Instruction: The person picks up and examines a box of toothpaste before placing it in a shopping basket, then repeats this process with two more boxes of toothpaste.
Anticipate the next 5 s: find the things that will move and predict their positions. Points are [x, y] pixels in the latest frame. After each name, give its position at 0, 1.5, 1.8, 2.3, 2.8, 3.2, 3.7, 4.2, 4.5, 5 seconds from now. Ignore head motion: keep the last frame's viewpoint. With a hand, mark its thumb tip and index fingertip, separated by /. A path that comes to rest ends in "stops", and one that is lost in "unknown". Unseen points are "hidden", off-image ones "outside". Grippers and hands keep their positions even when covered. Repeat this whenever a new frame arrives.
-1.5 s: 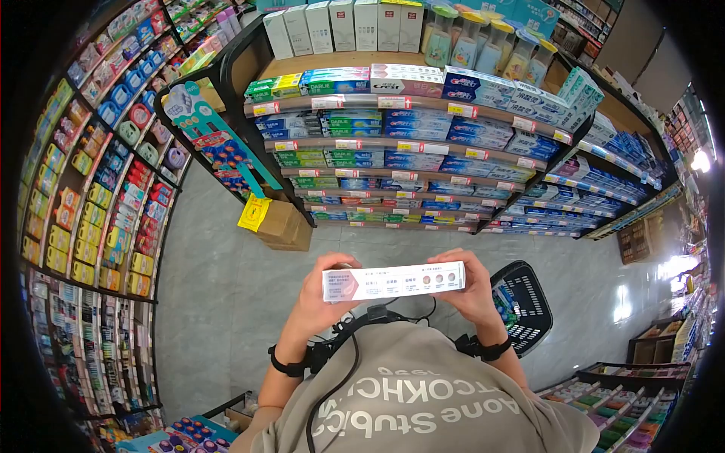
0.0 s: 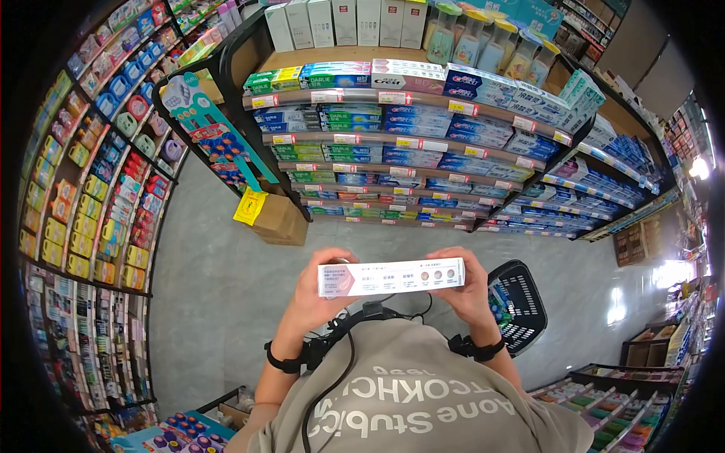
pink and white Crest toothpaste box: [391, 277] [466, 256] [501, 262] [510, 277] [498, 274] [465, 261] [393, 222] [350, 197] [382, 155] [393, 62]
left hand: [362, 294]/[348, 254] [413, 279]/[394, 239] [459, 277]/[439, 230] [463, 264]/[456, 256] [456, 276]/[446, 278] [421, 262]/[411, 264] [328, 216]/[344, 209] [307, 191]/[309, 170] [342, 151]/[340, 139] [358, 69]/[345, 56]
right hand: [428, 290]/[439, 258] [504, 285]/[522, 250] [526, 294]/[542, 257] [539, 296]/[551, 269] [537, 276]/[530, 261] [509, 266]/[501, 250] [440, 257]/[437, 218] [397, 225]/[395, 196] [423, 183]/[424, 157] [459, 128]/[461, 107]

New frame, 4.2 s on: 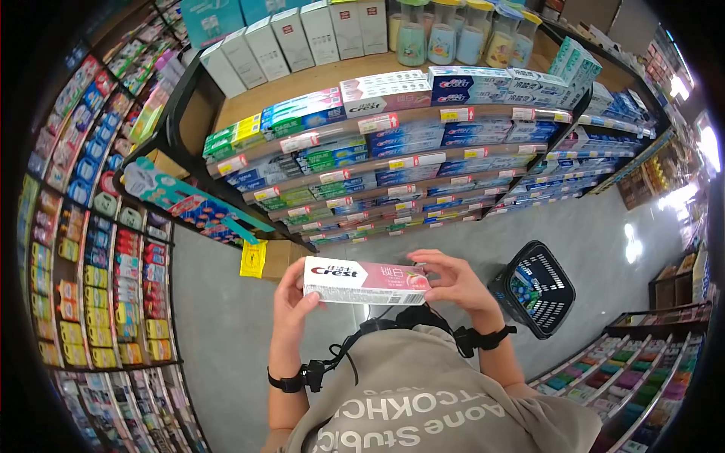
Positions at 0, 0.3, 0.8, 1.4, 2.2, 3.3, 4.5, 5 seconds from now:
pink and white Crest toothpaste box: [366, 281] [388, 222] [364, 89] [375, 88] [386, 81] [390, 81] [384, 79] [384, 79]
left hand: [317, 291]/[309, 256] [341, 228]/[332, 208] [328, 110]/[307, 96] [341, 104]/[334, 84] [355, 96]/[352, 74] [362, 97]/[359, 70] [413, 155]/[418, 141] [499, 203]/[502, 196]
right hand: [425, 296]/[414, 260] [442, 240]/[437, 209] [468, 157]/[465, 130] [471, 145]/[468, 134] [465, 147]/[461, 139] [460, 153]/[456, 146] [513, 255]/[509, 256] [511, 335]/[508, 337]

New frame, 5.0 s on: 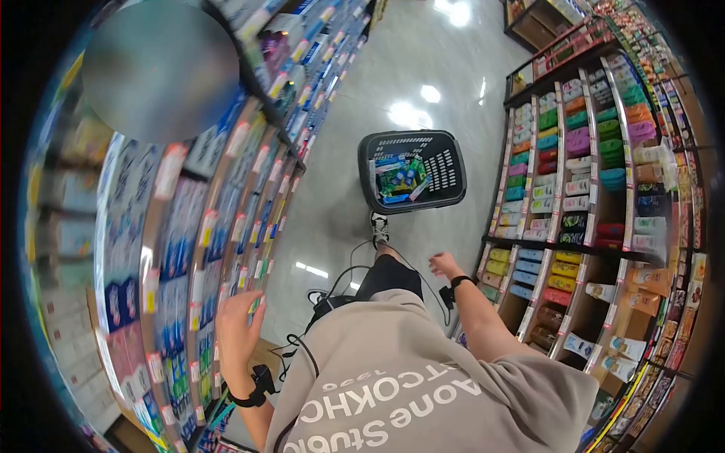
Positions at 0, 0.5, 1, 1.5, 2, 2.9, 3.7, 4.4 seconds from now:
green and blue Darlie toothpaste box: hidden [420, 154] [414, 164] [415, 162] [406, 161] [303, 441] outside outside
left hand: [262, 307]/[257, 295] [356, 208]/[352, 201] [363, 206]/[356, 213] [366, 221]/[362, 225] [372, 248]/[365, 243] outside outside outside
right hand: [429, 258]/[429, 260] [422, 188]/[421, 193] [407, 177]/[413, 181] [406, 176]/[417, 179] [404, 179]/[413, 180] [324, 424]/[310, 413] outside outside/[345, 452]

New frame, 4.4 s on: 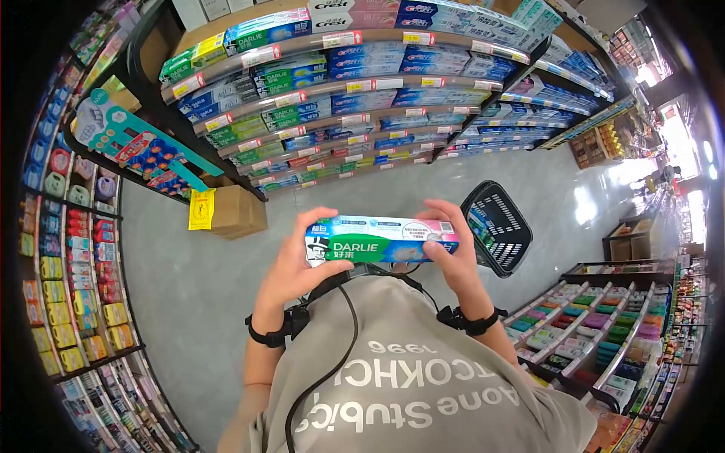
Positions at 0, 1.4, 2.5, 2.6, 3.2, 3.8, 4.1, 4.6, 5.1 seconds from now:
green and blue Darlie toothpaste box: [382, 241] [372, 243] [383, 264] [381, 263] [368, 260] [371, 247] [373, 236] [378, 229] [383, 238]
left hand: [347, 269]/[330, 215] [349, 262]/[318, 225] [356, 280]/[327, 249] [354, 280]/[323, 248] [343, 281]/[307, 244] [339, 267]/[312, 226] [335, 266]/[312, 219] [341, 260]/[323, 213] [346, 264]/[326, 222]
right hand: [421, 245]/[427, 205] [401, 262]/[424, 205] [406, 280]/[430, 225] [405, 278]/[429, 228] [394, 277]/[414, 237] [391, 269]/[414, 228] [396, 254]/[415, 219] [414, 249]/[426, 190] [410, 262]/[424, 212]

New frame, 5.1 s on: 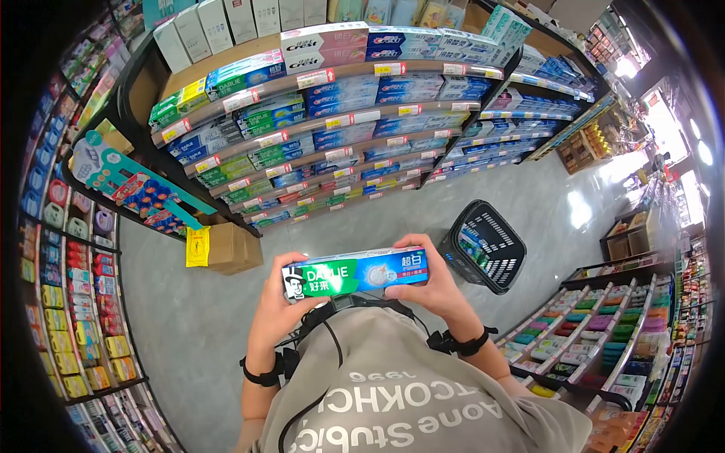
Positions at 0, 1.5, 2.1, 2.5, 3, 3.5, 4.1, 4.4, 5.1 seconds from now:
green and blue Darlie toothpaste box: [356, 274] [342, 267] [340, 251] [334, 258] [333, 265] [333, 268] [345, 263] stops
left hand: [327, 298]/[306, 261] [312, 291]/[295, 260] [310, 265]/[294, 260] [281, 248]/[288, 269] [278, 252]/[288, 272] [280, 257]/[292, 273] [306, 287]/[304, 270] [307, 289]/[306, 278] [303, 284]/[303, 277]
right hand: [386, 294]/[397, 245] [370, 289]/[381, 243] [386, 265]/[392, 223] [389, 272]/[386, 233] [387, 278]/[383, 240] [386, 283]/[383, 247] [399, 265]/[396, 245] [398, 264]/[396, 248] [393, 261]/[389, 248]

